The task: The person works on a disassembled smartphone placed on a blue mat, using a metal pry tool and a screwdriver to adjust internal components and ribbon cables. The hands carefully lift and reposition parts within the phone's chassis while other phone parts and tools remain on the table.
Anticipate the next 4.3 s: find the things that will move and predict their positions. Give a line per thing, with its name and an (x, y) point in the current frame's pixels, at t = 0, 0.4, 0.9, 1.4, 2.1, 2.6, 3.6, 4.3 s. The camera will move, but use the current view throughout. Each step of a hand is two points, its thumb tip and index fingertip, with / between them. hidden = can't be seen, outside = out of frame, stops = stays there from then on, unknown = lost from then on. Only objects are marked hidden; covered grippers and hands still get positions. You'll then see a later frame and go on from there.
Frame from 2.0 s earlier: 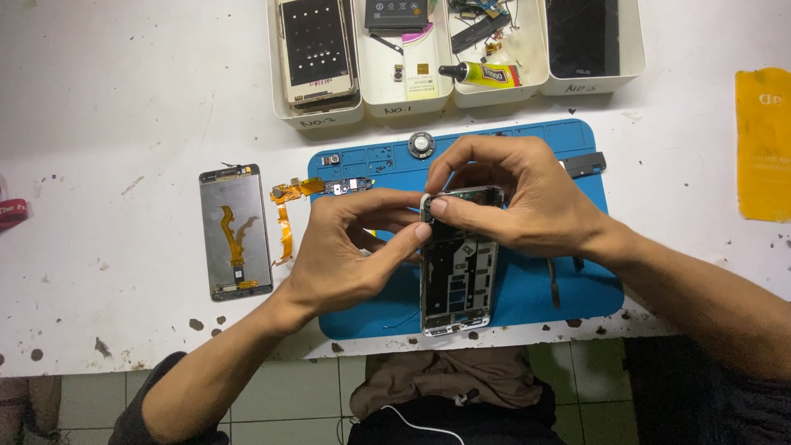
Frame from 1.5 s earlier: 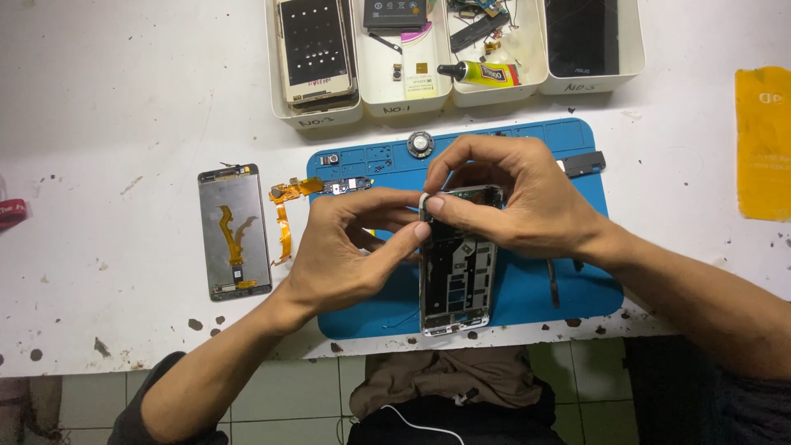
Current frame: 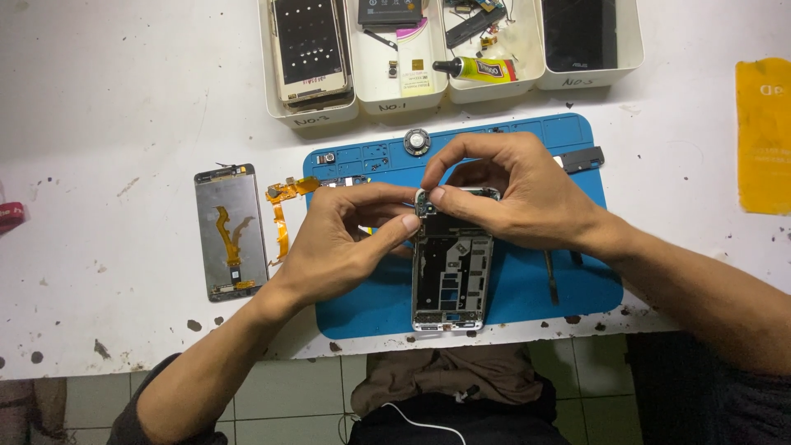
left hand: (420, 221)/(432, 200) (420, 223)/(429, 200) (421, 224)/(428, 204) (422, 223)/(427, 203) (417, 212)/(417, 191) (408, 206)/(405, 201) (367, 193)/(392, 179) (376, 204)/(400, 186)
right hand: (431, 197)/(425, 190) (431, 196)/(425, 188) (431, 197)/(425, 188) (429, 198)/(422, 190) (468, 301)/(465, 249) (452, 337)/(453, 323) (447, 348)/(456, 326) (443, 351)/(451, 329)

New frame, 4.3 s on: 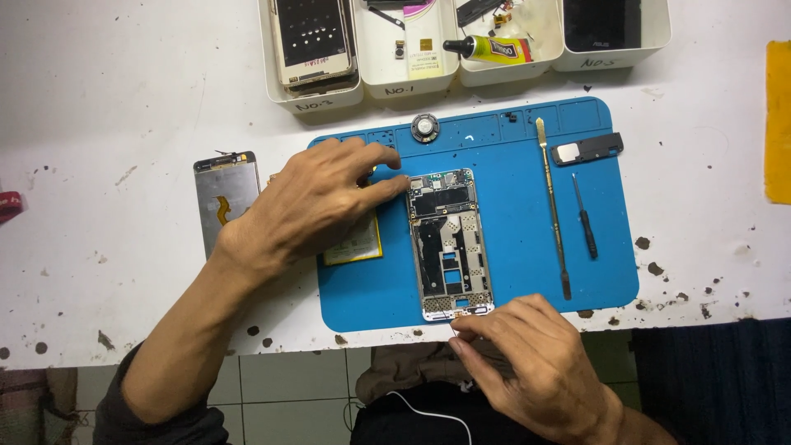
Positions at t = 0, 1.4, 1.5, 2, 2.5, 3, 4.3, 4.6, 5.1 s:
left hand: (381, 194)/(406, 175) (391, 178)/(400, 185) (371, 185)/(399, 176) (373, 190)/(412, 180) (368, 185)/(413, 179) (378, 190)/(390, 186) (382, 173)/(385, 180) (379, 170)/(380, 185) (400, 167)/(392, 179)
right hand: (450, 345)/(459, 323) (464, 336)/(460, 318) (467, 337)/(461, 318) (469, 335)/(460, 315) (466, 333)/(459, 313) (534, 245)/(541, 219) (464, 334)/(460, 317) (459, 338)/(452, 313) (443, 339)/(439, 317)

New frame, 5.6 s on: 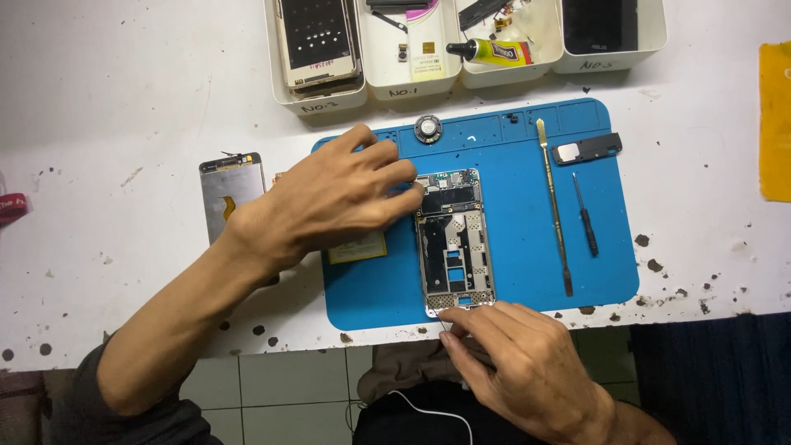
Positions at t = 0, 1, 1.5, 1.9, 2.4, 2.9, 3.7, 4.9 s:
left hand: (389, 188)/(410, 187) (399, 188)/(405, 189) (419, 178)/(405, 182) (416, 179)/(406, 188) (391, 166)/(390, 156) (383, 201)/(412, 180) (377, 198)/(418, 179) (378, 207)/(409, 182)
right hand: (442, 341)/(440, 316) (443, 337)/(441, 319) (445, 338)/(441, 316) (443, 340)/(441, 322) (442, 342)/(441, 325) (441, 342)/(440, 324) (441, 342)/(440, 326) (426, 181)/(415, 178)

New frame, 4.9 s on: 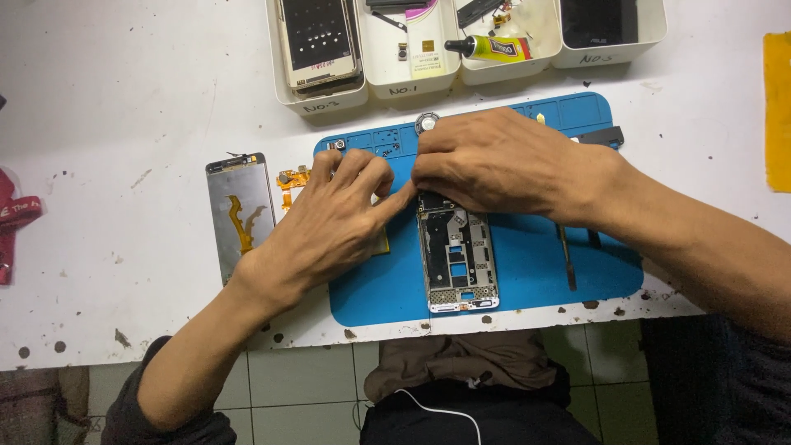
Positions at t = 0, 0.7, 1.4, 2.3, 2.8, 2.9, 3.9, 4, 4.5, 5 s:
metal pry tool: (562, 240) (562, 240) (562, 240) (489, 66) (486, 70) stops
left hand: (379, 205)/(410, 181) (381, 200)/(414, 179) (413, 220)/(414, 180) (411, 221)/(414, 183) (412, 222)/(413, 185) (412, 220)/(413, 185) (414, 216)/(413, 193) (414, 217)/(412, 192) (413, 217)/(412, 195) (404, 209)/(415, 200)
right hand: (427, 179)/(416, 177) (496, 158)/(489, 138) (548, 221)/(581, 237) (449, 121)/(449, 110) stops

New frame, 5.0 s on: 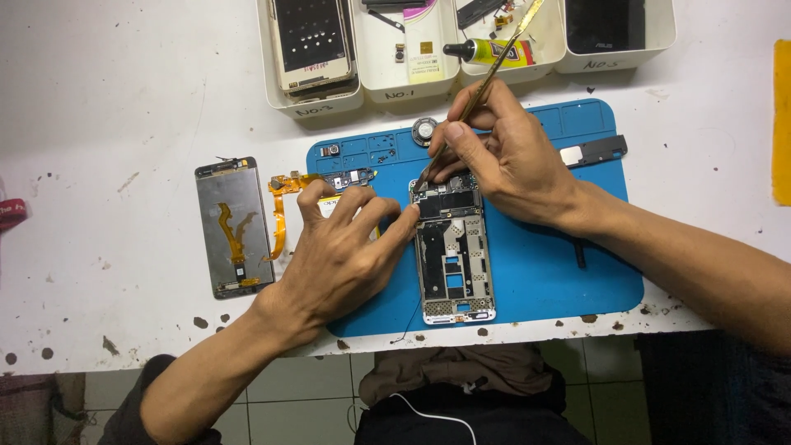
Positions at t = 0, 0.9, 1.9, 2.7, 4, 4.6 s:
metal pry tool: (482, 88) (482, 93) (480, 93) (480, 92) (486, 90) (496, 102)
right hand: (447, 130)/(450, 120) (448, 128)/(451, 118) (441, 138)/(444, 127) (438, 138)/(444, 127) (440, 143)/(446, 130) (445, 150)/(450, 133)

